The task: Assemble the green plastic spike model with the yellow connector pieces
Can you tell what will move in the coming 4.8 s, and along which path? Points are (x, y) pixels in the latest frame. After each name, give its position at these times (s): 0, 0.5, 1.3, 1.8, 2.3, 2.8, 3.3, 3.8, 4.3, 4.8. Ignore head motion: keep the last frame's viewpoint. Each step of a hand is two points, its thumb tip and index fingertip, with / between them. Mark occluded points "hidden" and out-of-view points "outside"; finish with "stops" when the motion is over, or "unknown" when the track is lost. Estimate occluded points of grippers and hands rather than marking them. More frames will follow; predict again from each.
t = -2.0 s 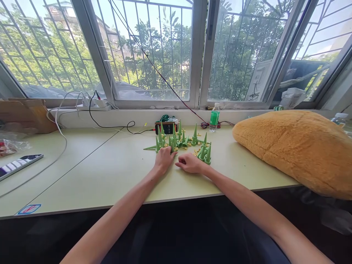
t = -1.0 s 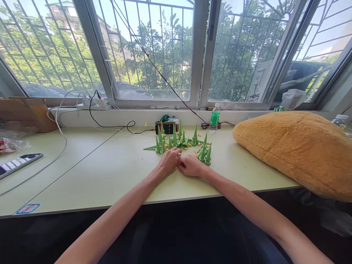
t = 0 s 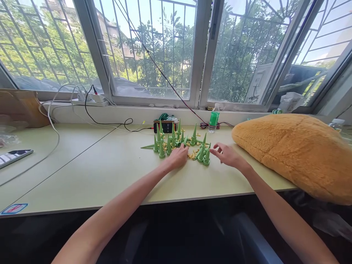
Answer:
left hand: (186, 154)/(187, 154) (191, 151)/(192, 151) (197, 158)/(196, 159) (195, 151)/(196, 155) (193, 143)/(194, 147) (183, 141)/(182, 145) (182, 144)/(181, 145) (184, 150)/(182, 152) (184, 152)/(182, 155) (183, 154)/(182, 155)
right hand: (210, 150)/(213, 151) (212, 163)/(210, 155) (211, 164)/(213, 164) (205, 162)/(210, 166) (206, 160)/(209, 161) (206, 159)/(208, 157) (206, 156)/(206, 154) (203, 161)/(207, 154) (199, 158)/(207, 153) (201, 158)/(207, 155)

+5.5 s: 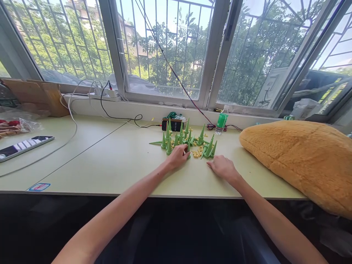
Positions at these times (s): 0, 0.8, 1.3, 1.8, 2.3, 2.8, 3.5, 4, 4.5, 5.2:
left hand: (190, 153)/(188, 154) (188, 153)/(188, 153) (188, 152)/(188, 153) (187, 152)/(188, 150) (187, 149)/(188, 147) (189, 145)/(187, 147) (192, 147)/(184, 153) (191, 149)/(184, 154) (191, 145)/(182, 151) (191, 144)/(183, 150)
right hand: (208, 162)/(214, 166) (197, 148)/(195, 147) (197, 148)/(194, 147) (194, 144)/(191, 145) (193, 146)/(190, 149) (191, 143)/(193, 146) (192, 145)/(191, 147) stops

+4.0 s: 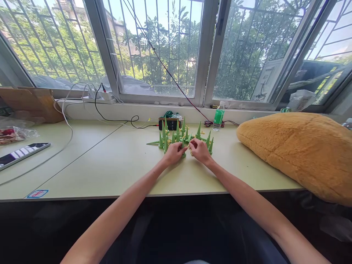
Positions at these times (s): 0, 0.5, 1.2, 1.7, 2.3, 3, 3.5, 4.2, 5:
green plastic spike: (183, 151) (183, 149) (182, 148) (180, 145) (180, 144) (179, 139) (181, 141) (178, 135) (188, 152)
small yellow connector piece: (189, 145) (187, 146) (187, 145) (185, 146) (185, 145) (184, 145) (185, 144) (191, 138) (191, 140)
left hand: (188, 147)/(182, 153) (188, 144)/(179, 150) (187, 143)/(180, 149) (186, 142)/(181, 147) (186, 144)/(184, 147) (183, 140)/(181, 145) (184, 141)/(179, 150) (180, 136)/(181, 149) (190, 145)/(184, 149)
right hand: (190, 143)/(189, 146) (188, 145)/(188, 148) (188, 144)/(188, 147) (187, 144)/(189, 147) (185, 144)/(190, 150) (183, 147)/(184, 146) (184, 145)/(188, 151) (190, 138)/(192, 147) (191, 139)/(194, 147)

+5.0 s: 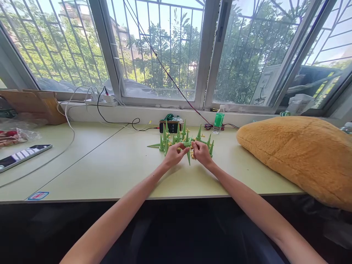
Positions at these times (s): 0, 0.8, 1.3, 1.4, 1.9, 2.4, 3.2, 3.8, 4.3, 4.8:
green plastic spike: (189, 155) (189, 143) (187, 145) (188, 146) (189, 146) (189, 147) (187, 147) (188, 152) (188, 148) (189, 144)
left hand: (191, 148)/(185, 152) (190, 148)/(186, 152) (185, 141)/(190, 155) (186, 142)/(190, 154) (191, 151)/(189, 146) (189, 153)/(191, 148) (188, 143)/(187, 155) (192, 151)/(187, 149) (190, 150)/(187, 146) (185, 140)/(184, 149)

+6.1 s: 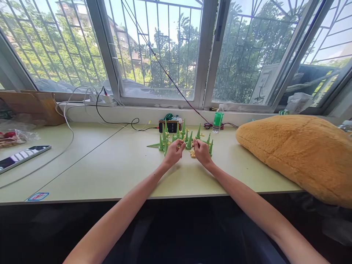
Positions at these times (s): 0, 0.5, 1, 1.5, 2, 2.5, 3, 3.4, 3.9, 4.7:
left hand: (187, 144)/(186, 146) (187, 142)/(187, 157) (189, 146)/(186, 153) (188, 150)/(189, 145) (188, 145)/(186, 149) (190, 146)/(187, 153) (190, 152)/(189, 148) (190, 145)/(188, 154) (187, 142)/(188, 156) (191, 150)/(187, 147)

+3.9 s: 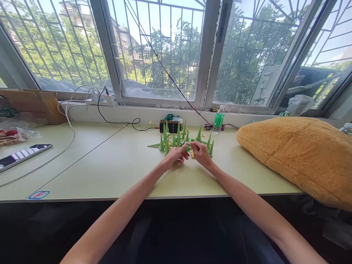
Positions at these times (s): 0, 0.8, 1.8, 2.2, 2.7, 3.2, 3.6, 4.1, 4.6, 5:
left hand: (188, 143)/(189, 157) (192, 150)/(187, 148) (191, 147)/(189, 149) (193, 150)/(190, 146) (193, 151)/(189, 143) (191, 153)/(191, 146) (189, 151)/(190, 145) (188, 142)/(189, 155) (192, 149)/(189, 150) (190, 148)/(188, 144)

